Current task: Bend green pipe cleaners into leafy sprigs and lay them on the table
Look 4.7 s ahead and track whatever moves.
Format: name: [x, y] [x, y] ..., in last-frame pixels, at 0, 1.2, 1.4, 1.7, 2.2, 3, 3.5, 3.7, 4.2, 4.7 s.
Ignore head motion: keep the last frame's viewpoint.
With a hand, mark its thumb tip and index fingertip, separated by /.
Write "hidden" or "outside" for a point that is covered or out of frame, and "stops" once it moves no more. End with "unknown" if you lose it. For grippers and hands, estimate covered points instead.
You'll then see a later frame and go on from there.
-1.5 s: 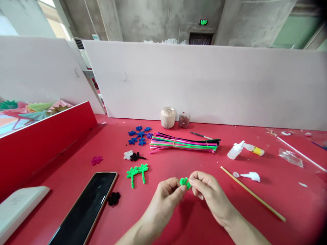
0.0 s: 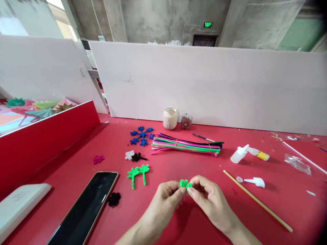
green pipe cleaner sprig: [185, 185] [182, 192] [183, 191] [183, 186] [182, 185] [188, 189] [183, 184] stops
right hand: [190, 188]/[191, 195] [189, 185]/[191, 193] [189, 186]/[191, 194] [188, 188]/[192, 197] [188, 190]/[191, 199] [192, 187]/[197, 195] [191, 182]/[190, 187] [188, 184]/[188, 188] [188, 185]/[189, 190] [190, 182]/[194, 192]

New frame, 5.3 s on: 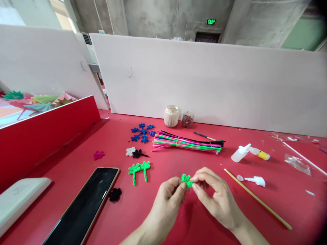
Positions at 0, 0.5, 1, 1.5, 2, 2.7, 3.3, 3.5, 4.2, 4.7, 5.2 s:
green pipe cleaner sprig: [186, 182] [187, 182] [188, 183] [189, 185] [193, 186] [191, 188] [197, 193] [192, 185] [185, 178] [185, 182] [184, 182]
left hand: [189, 183]/[189, 196] [189, 183]/[187, 197] [191, 184]/[187, 197] [192, 188]/[186, 199] [186, 194]/[189, 206] [194, 187]/[189, 203] [190, 200]/[195, 210] [190, 191]/[191, 205] [191, 182]/[190, 196] [188, 184]/[190, 194] [190, 184]/[189, 199]
right hand: [197, 186]/[193, 185] [194, 186]/[192, 188] [195, 190]/[190, 189] [196, 193]/[192, 193] [194, 192]/[201, 201] [199, 193]/[195, 195] [197, 191]/[206, 203] [193, 185]/[200, 194] [189, 176]/[189, 185] [191, 180]/[194, 188] [188, 180]/[192, 190]

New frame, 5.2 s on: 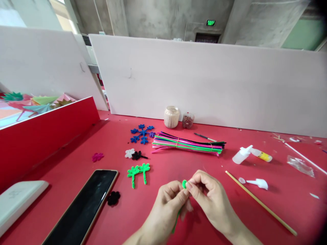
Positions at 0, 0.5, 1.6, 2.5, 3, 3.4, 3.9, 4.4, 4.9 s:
green pipe cleaner sprig: [184, 186] [184, 186] [183, 184] [187, 189] [192, 192] [185, 201] [184, 203] stops
left hand: [190, 188]/[189, 203] [189, 186]/[191, 203] [188, 184]/[190, 200] [190, 189]/[192, 204] [172, 201]/[169, 180] [90, 217]/[76, 191] [98, 200]/[88, 177] [99, 198]/[91, 175] [95, 203]/[88, 188]
right hand: [188, 183]/[192, 193] [190, 180]/[190, 189] [190, 180]/[189, 187] [191, 185]/[189, 190] [197, 181]/[198, 186] [192, 187]/[193, 190] [192, 189]/[192, 192] [191, 189]/[193, 196] [190, 190]/[192, 197]

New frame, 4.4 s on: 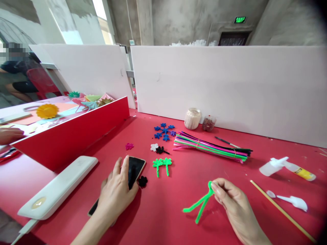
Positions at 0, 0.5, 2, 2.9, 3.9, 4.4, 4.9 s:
green pipe cleaner sprig: [206, 197] [205, 198] [219, 188] [209, 182] [208, 183] [211, 185] [213, 188]
left hand: [134, 176]/[127, 157] [133, 179]/[127, 167] [226, 181]/[220, 194] [213, 176]/[215, 183] [211, 178]/[214, 181] [212, 176]/[208, 188] [211, 175]/[212, 188]
right hand: [213, 186]/[215, 192] [212, 186]/[214, 193] [228, 174]/[222, 179] [216, 183]/[217, 196] [213, 186]/[211, 195] [213, 182]/[205, 187] [212, 182]/[208, 190]

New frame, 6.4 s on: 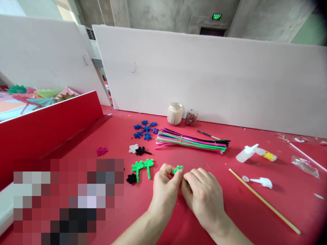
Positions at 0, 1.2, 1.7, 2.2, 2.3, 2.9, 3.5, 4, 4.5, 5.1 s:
green pipe cleaner sprig: [179, 171] [195, 192] [179, 171] [193, 189] [193, 189] [178, 170] [190, 184] [192, 189] [179, 170] [188, 180]
left hand: [185, 169]/[180, 177] [195, 176]/[192, 182] [184, 169]/[182, 176] [191, 172]/[192, 182] [191, 172]/[192, 182] [184, 168]/[181, 177] [189, 171]/[191, 175] [190, 173]/[193, 180] [187, 171]/[184, 179] [190, 172]/[191, 178]
right hand: [185, 178]/[186, 188] [196, 184]/[194, 194] [185, 178]/[188, 190] [192, 183]/[189, 189] [193, 184]/[190, 188] [185, 177]/[187, 187] [190, 177]/[194, 188] [192, 181]/[190, 185] [187, 179]/[188, 193] [193, 178]/[192, 185]

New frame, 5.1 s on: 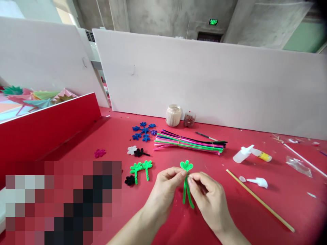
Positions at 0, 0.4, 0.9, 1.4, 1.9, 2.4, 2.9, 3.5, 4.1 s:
green pipe cleaner sprig: [186, 181] [192, 186] [194, 189] [188, 180] [189, 179] [189, 180] [190, 179] [187, 179] [191, 179]
left hand: [188, 172]/[190, 178] [193, 177]/[195, 190] [195, 181]/[195, 192] [189, 174]/[191, 180] [192, 176]/[194, 178] [195, 180]/[195, 178] [190, 178]/[192, 182] [192, 178]/[189, 187] [192, 181]/[191, 183]
right hand: [191, 179]/[191, 186] [194, 173]/[193, 177] [194, 175]/[193, 180] [194, 175]/[191, 180] [189, 184]/[191, 190] [192, 183]/[193, 191] [193, 180]/[195, 189] [192, 182]/[196, 190] [196, 185]/[199, 191]

